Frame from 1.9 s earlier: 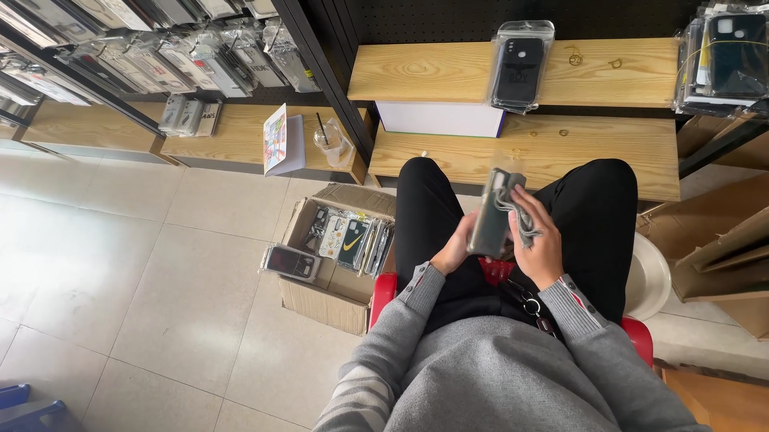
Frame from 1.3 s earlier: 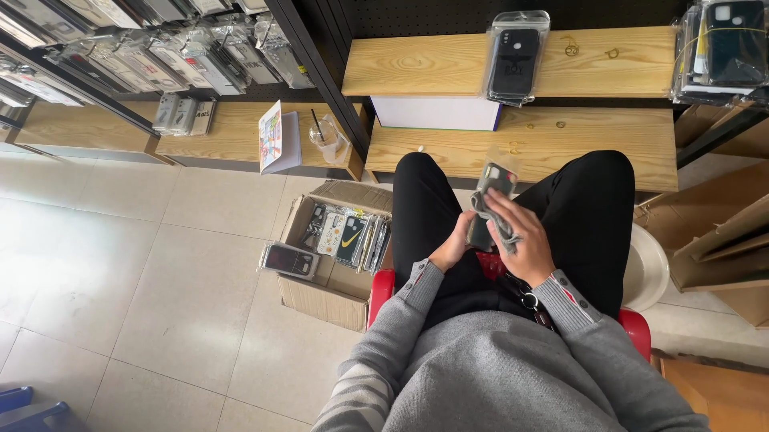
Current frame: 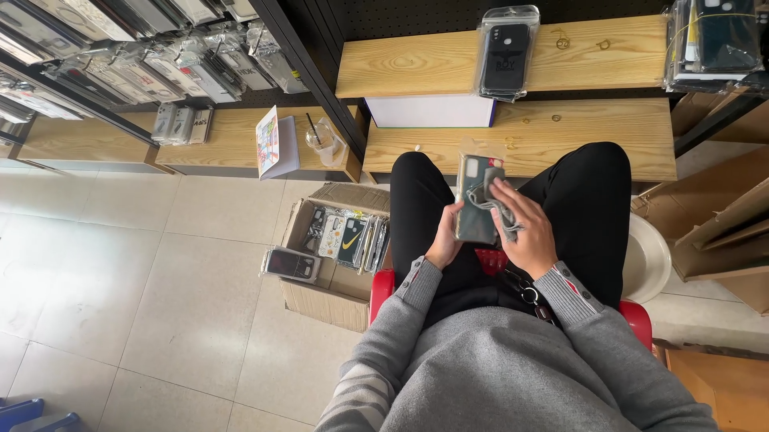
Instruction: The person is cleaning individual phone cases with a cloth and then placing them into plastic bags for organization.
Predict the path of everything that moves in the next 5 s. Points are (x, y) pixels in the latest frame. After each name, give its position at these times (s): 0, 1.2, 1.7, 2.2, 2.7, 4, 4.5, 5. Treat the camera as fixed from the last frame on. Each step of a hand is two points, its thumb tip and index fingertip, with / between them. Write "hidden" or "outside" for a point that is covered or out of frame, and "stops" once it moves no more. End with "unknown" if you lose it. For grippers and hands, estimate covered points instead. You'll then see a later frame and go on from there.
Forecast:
teal phone case in plastic bag: (478, 198) (451, 187) (480, 197) (488, 205) (489, 217) (449, 192) (465, 194) (478, 192)
gray cleaning cloth: (494, 202) (486, 211) (498, 203) (537, 189) (510, 196) (476, 229) (473, 225) (511, 202)
left hand: (461, 204)/(478, 202) (440, 186)/(443, 174) (469, 191)/(469, 176) (486, 196)/(486, 186) (488, 210)/(499, 207) (433, 191)/(460, 184) (463, 190)/(468, 173) (473, 199)/(451, 174)
right hand: (492, 211)/(489, 187) (484, 218)/(473, 203) (501, 204)/(495, 182) (537, 192)/(530, 181) (506, 202)/(504, 176) (467, 237)/(463, 230) (473, 232)/(461, 210) (512, 202)/(503, 181)

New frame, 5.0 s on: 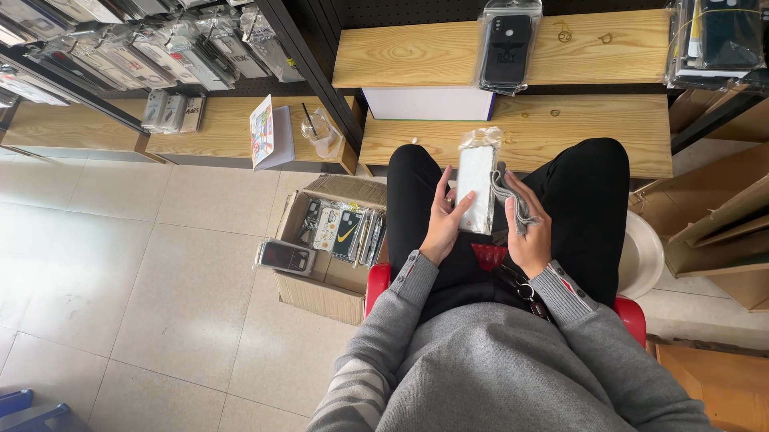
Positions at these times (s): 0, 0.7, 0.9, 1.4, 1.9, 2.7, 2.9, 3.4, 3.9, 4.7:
teal phone case in plastic bag: (477, 186) (451, 178) (459, 181) (489, 200) (489, 198) (495, 205) (493, 207) (487, 200) (465, 187) (464, 189)
gray cleaning cloth: (511, 198) (483, 209) (487, 204) (510, 188) (491, 197) (494, 191) (500, 187) (476, 203) (467, 216) (478, 210)
left hand: (472, 194)/(450, 167) (449, 184)/(447, 172) (459, 187)/(457, 174) (491, 205)/(498, 197) (484, 202)/(494, 193) (492, 209)/(502, 208) (498, 212)/(506, 204) (446, 189)/(492, 198) (427, 188)/(459, 178) (429, 186)/(457, 175)
right hand: (512, 198)/(503, 176) (480, 216)/(474, 196) (482, 215)/(479, 192) (501, 201)/(508, 169) (484, 212)/(486, 179) (487, 210)/(488, 177) (493, 206)/(494, 175) (471, 222)/(464, 195) (463, 232)/(456, 214) (468, 225)/(459, 203)

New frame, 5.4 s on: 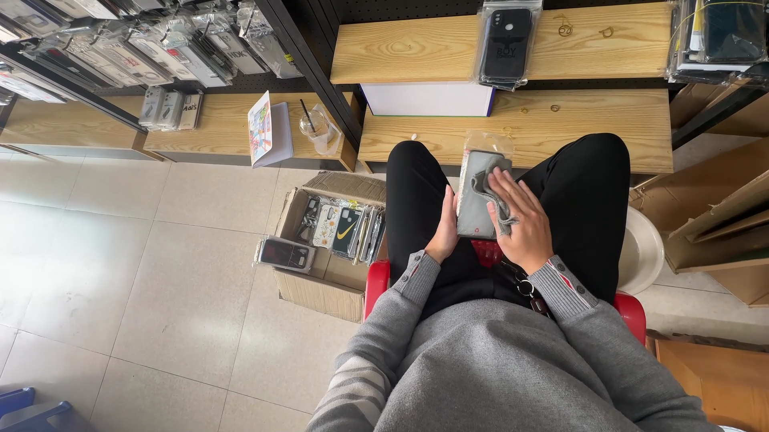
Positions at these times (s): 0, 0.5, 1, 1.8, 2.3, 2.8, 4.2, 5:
teal phone case in plastic bag: (479, 194) (460, 184) (482, 194) (484, 194) (489, 196) (492, 206) (514, 17) (510, 20)
gray cleaning cloth: (495, 190) (476, 207) (498, 188) (486, 193) (487, 191) (502, 183) (506, 191) (613, 68)
left hand: (451, 186)/(471, 179) (433, 181)/(453, 172) (462, 184)/(476, 176) (457, 187)/(479, 183) (459, 188)/(488, 185) (473, 193)/(503, 188) (529, 29)/(495, 5) (512, 29)/(486, 57)
right hand: (488, 203)/(488, 176) (469, 221)/(462, 202) (493, 202)/(494, 175) (480, 210)/(478, 180) (482, 210)/(479, 180) (496, 201)/(500, 169) (515, 184)/(503, 191) (623, 43)/(615, 46)

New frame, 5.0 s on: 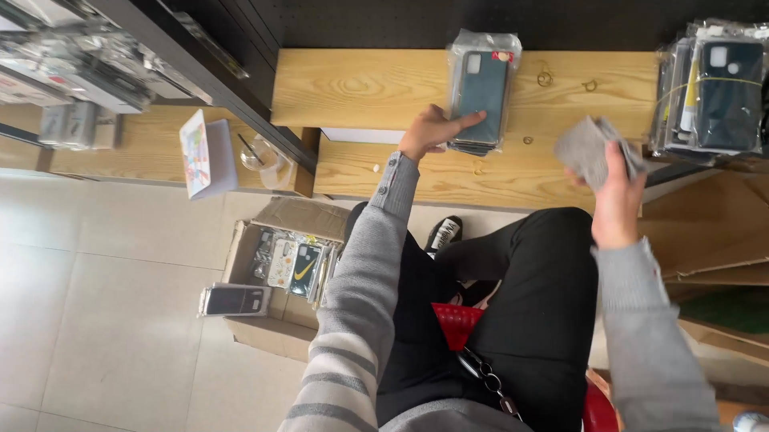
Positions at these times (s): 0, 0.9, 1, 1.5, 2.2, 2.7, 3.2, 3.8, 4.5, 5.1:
teal phone case in plastic bag: (482, 96) (496, 99) (503, 109) (482, 100) (446, 126) (368, 267) (358, 272) (344, 288) (342, 287) (338, 269)
gray cleaning cloth: (595, 151) (572, 111) stops
stack of bagged phone cases: (481, 95) (491, 96) (499, 103) (488, 67) (443, 103) (357, 245) (348, 251) (362, 276) (361, 275) (359, 256)
yellow rubber band: (478, 169) (478, 169) (478, 169) (478, 169) (478, 169) (478, 169) (478, 169) (478, 169) (474, 172) (412, 182)
left hand: (484, 114)/(454, 128) (511, 120)/(474, 107) (514, 128)/(480, 109) (466, 123)/(439, 51) (469, 149)/(438, 91) (425, 261)/(394, 201) (391, 281)/(377, 261) (332, 267)/(350, 260) (323, 268)/(349, 256) (324, 247)/(349, 242)
right hand: (611, 141)/(600, 134) (502, 94)/(511, 101) (491, 98)/(501, 98) (463, 116)/(473, 73) (432, 151)/(457, 82) (361, 285)/(385, 200) (384, 260)/(363, 204) (451, 189)/(460, 179) (464, 191)/(468, 180) (415, 177)/(405, 168)

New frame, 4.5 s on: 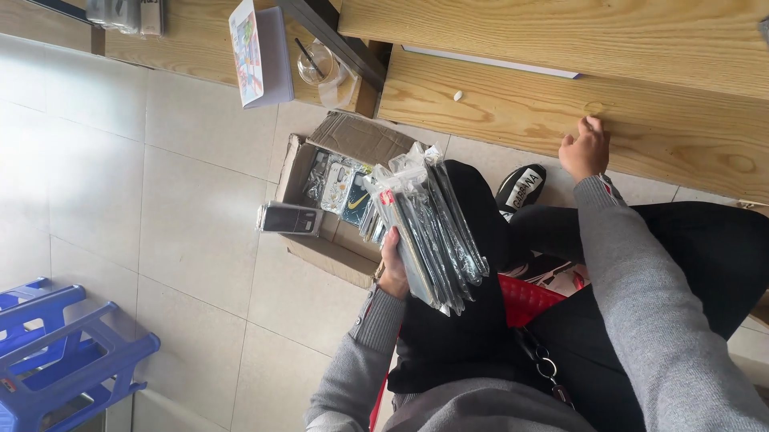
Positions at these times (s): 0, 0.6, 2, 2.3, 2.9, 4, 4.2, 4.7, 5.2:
teal phone case in plastic bag: (406, 246) (408, 236) (448, 245) (442, 265) (468, 269) (489, 271) (503, 279) (508, 291) (493, 261)
stack of bagged phone cases: (427, 232) (431, 221) (476, 235) (475, 260) (494, 264) (493, 267) (507, 271) (517, 279) (495, 252)
yellow rubber band: (594, 116) (523, 148) (539, 250) (550, 244) hidden (537, 298) (511, 294) (497, 302) (487, 296)
left hand: (388, 224)/(417, 210) (396, 211)/(423, 204) (442, 214)/(470, 213) (432, 234)/(491, 225) (485, 265)/(492, 237) (517, 262)/(452, 173) (529, 277)/(468, 185) (533, 289)/(504, 196) (526, 249)/(459, 165)
right hand: (570, 138)/(579, 123) (525, 132)/(512, 115) (533, 225)/(516, 221) (573, 197)/(569, 217) (590, 200)/(548, 188) (535, 272)/(516, 215) (512, 267)/(506, 218) (504, 269)/(492, 232) (522, 250)/(513, 225)

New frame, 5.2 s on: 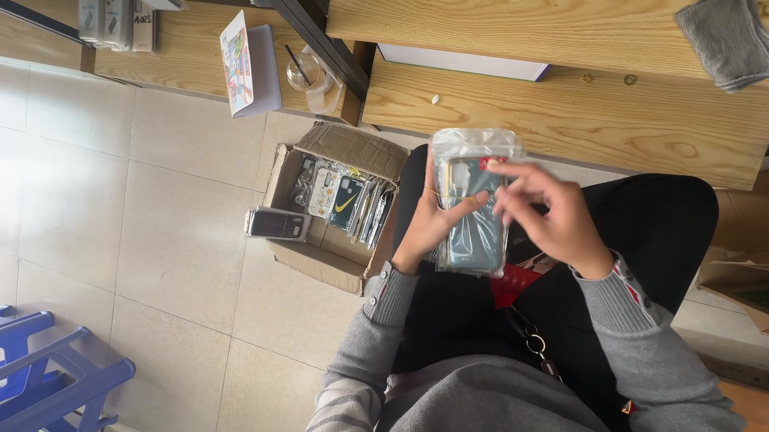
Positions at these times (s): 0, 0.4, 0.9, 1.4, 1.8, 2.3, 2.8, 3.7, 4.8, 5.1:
teal phone case in plastic bag: (473, 212) (464, 204) (479, 192) (506, 174) (484, 193) (471, 201) (495, 181) (305, 253) (309, 245) (311, 238)
stack of bagged phone cases: (475, 204) (463, 192) (477, 183) (499, 163) (482, 179) (466, 181) (491, 165) (302, 251) (306, 243) (308, 236)
yellow rubber band: (466, 197) (455, 193) (479, 186) (504, 170) (482, 188) (476, 200) (493, 180) hidden hidden hidden
left hand: (500, 192)/(438, 132) (488, 178)/(430, 134) (473, 183)/(398, 142) (445, 181)/(440, 158) (470, 191)/(441, 157) (470, 189)/(435, 153) (492, 206)/(461, 158) (306, 251)/(292, 263) (311, 248)/(266, 251) (307, 248)/(278, 230)
right hand: (497, 196)/(488, 175) (473, 199)/(479, 156) (483, 184)/(482, 163) (522, 166)/(508, 154) (481, 184)/(496, 147) (461, 216)/(477, 163) (500, 193)/(503, 158) (446, 205)/(443, 185) (453, 203)/(450, 188) (454, 203)/(451, 188)

